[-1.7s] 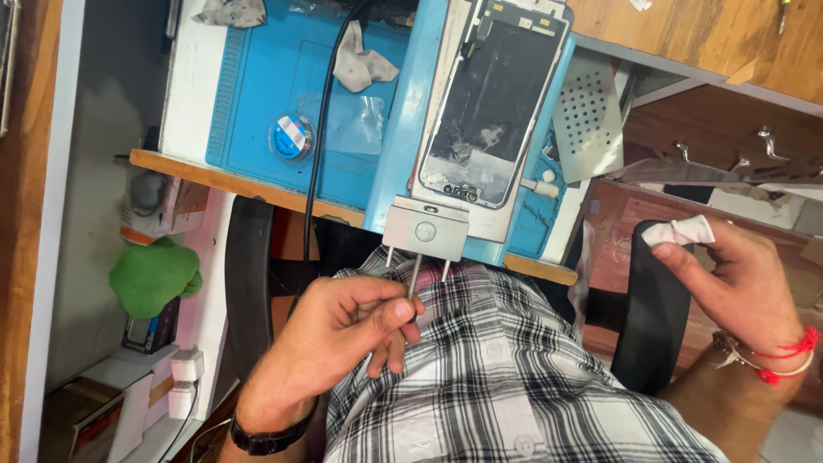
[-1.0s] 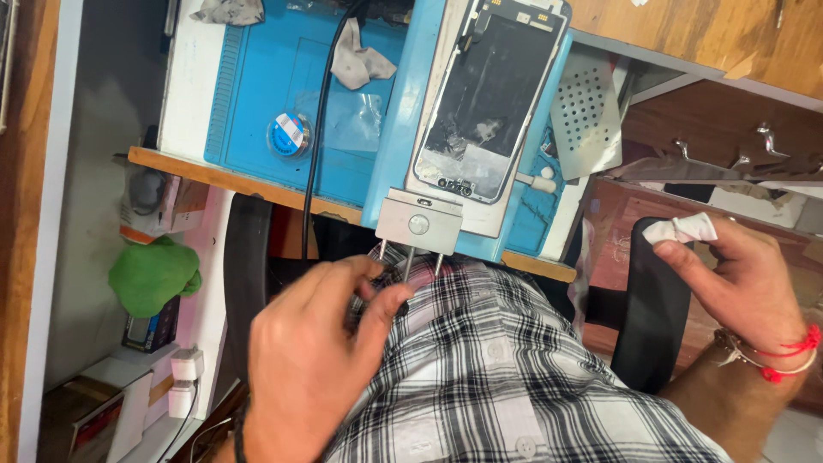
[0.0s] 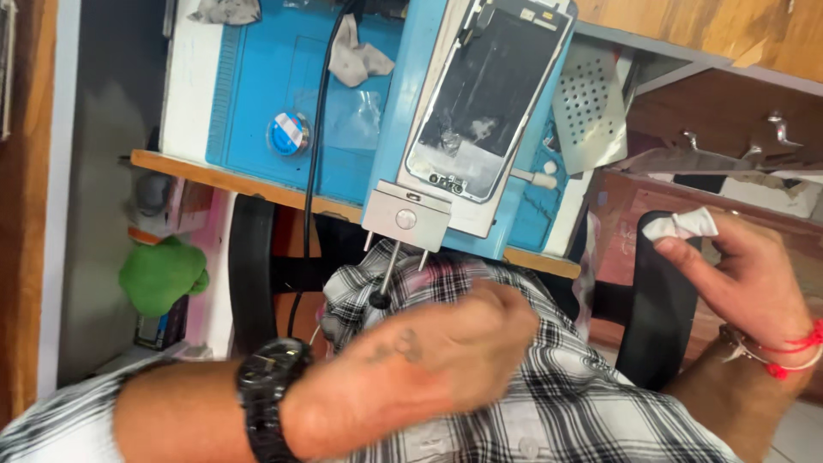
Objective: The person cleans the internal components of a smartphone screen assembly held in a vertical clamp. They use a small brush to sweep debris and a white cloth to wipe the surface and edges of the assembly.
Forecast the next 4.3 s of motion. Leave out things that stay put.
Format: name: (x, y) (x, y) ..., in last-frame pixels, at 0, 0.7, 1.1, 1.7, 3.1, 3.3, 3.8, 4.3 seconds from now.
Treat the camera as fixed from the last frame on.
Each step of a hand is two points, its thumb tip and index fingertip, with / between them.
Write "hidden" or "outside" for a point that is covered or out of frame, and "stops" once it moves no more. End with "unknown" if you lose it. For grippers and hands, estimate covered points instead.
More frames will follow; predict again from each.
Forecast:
grey metal screw clamp: (406, 220) (406, 220) (378, 216) (372, 214) (370, 203) (370, 202) (367, 199) (363, 189)
left hand: (455, 329)/(453, 311) (444, 323)/(413, 265) (370, 281)/(343, 306) (362, 268)/(339, 297) (353, 253)/(329, 289) (350, 249)/(325, 287) (346, 246)/(323, 277) (344, 237)/(321, 273)

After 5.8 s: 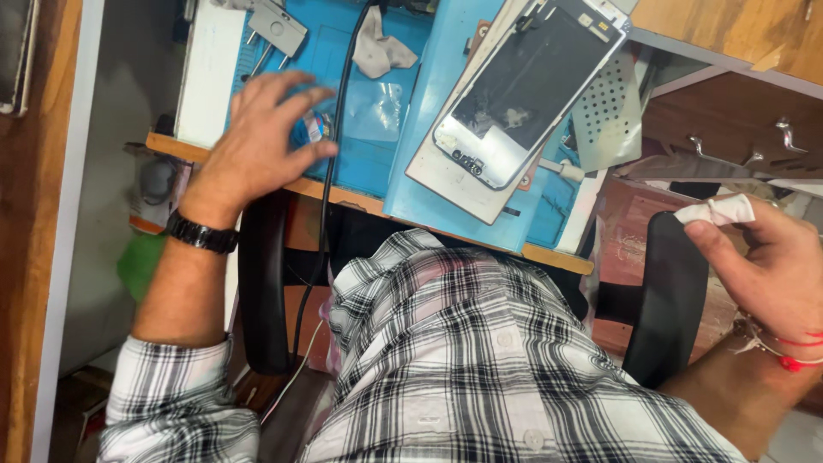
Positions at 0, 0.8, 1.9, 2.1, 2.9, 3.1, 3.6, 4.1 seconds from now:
small blue wire spool: (310, 130) hidden (201, 331) (211, 341) (177, 316) (196, 304) (143, 319) (168, 315)
small white wiping cloth: (715, 211) (722, 232) (728, 233) (717, 268) (592, 343) (592, 377) (556, 315) (531, 360)
left hand: (337, 151)/(326, 93) (238, 161)/(220, 184) (236, 279)/(206, 311) (255, 288)/(215, 318) (209, 270)/(182, 306) (223, 258)/(203, 293) (172, 272)/(164, 302) (195, 267)/(184, 296)
right hand: (692, 227)/(692, 220) (708, 239)/(702, 241) (714, 241)/(714, 246) (698, 280)/(695, 284) (587, 376)/(580, 351) (584, 410)/(599, 390) (538, 351)/(540, 311) (520, 393)/(547, 368)

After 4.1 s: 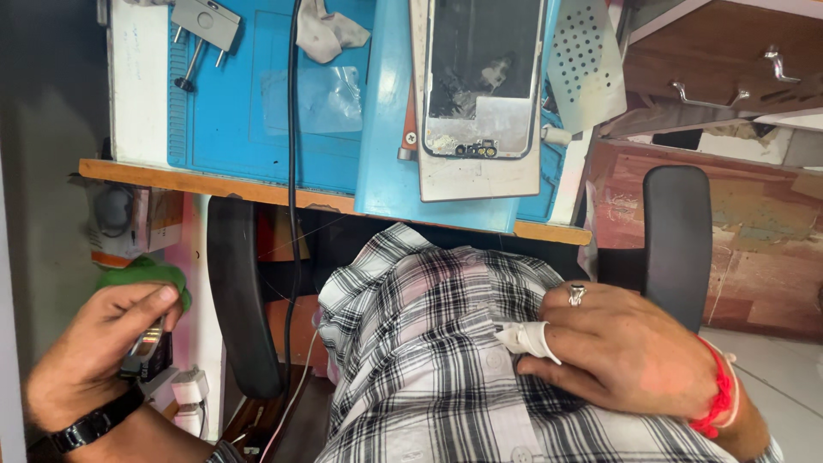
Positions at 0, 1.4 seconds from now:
small blue wire spool: (145, 347) (180, 416)
small white wiping cloth: (527, 340) (618, 302)
left hand: (168, 292)/(163, 324) (234, 384)/(195, 407)
right hand: (519, 375)/(544, 346) (611, 331)/(600, 297)

